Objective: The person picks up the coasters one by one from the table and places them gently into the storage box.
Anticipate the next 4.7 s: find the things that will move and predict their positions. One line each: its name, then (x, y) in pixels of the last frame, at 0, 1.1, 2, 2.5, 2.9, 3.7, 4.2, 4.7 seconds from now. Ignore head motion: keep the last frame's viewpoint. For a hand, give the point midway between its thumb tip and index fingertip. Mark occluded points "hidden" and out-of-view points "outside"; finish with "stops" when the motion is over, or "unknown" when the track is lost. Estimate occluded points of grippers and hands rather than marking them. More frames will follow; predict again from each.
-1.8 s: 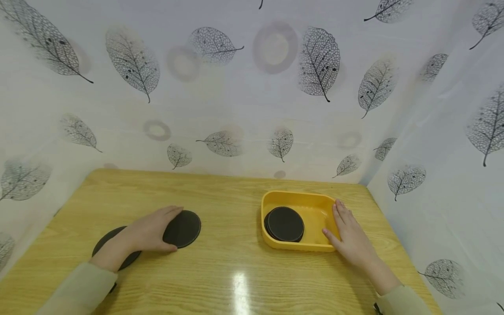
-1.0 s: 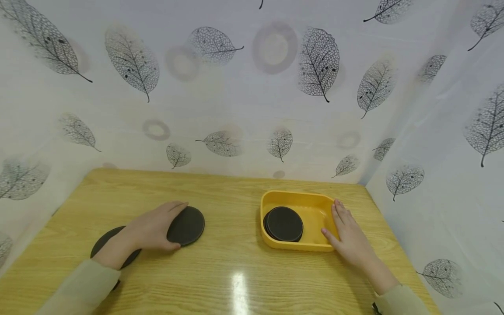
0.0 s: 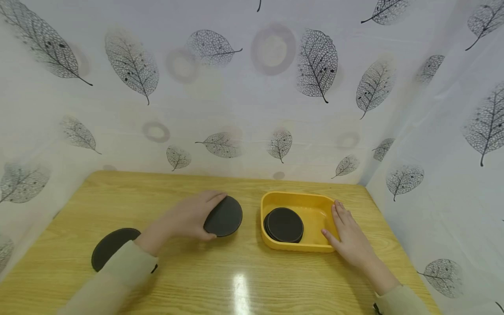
round black coaster: (223, 216) (279, 213) (286, 225) stops
left hand: (220, 215) (277, 212) (288, 222) (288, 224) (287, 222) (270, 214) (235, 212) (197, 212)

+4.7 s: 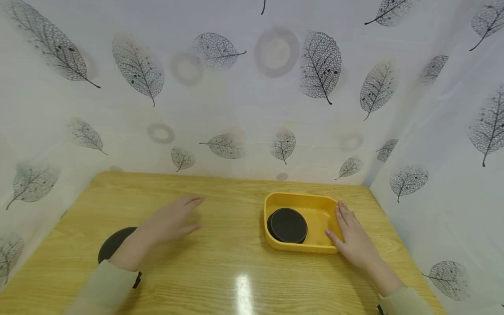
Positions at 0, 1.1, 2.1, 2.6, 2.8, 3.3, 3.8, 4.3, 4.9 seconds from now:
round black coaster: (124, 249) (125, 250) (129, 247) (151, 237) (161, 232) (193, 220) (225, 212) (257, 210) (287, 209)
left hand: (201, 212) (135, 243) (131, 247) (152, 238) (163, 232) (193, 219) (225, 212) (258, 211) (288, 209)

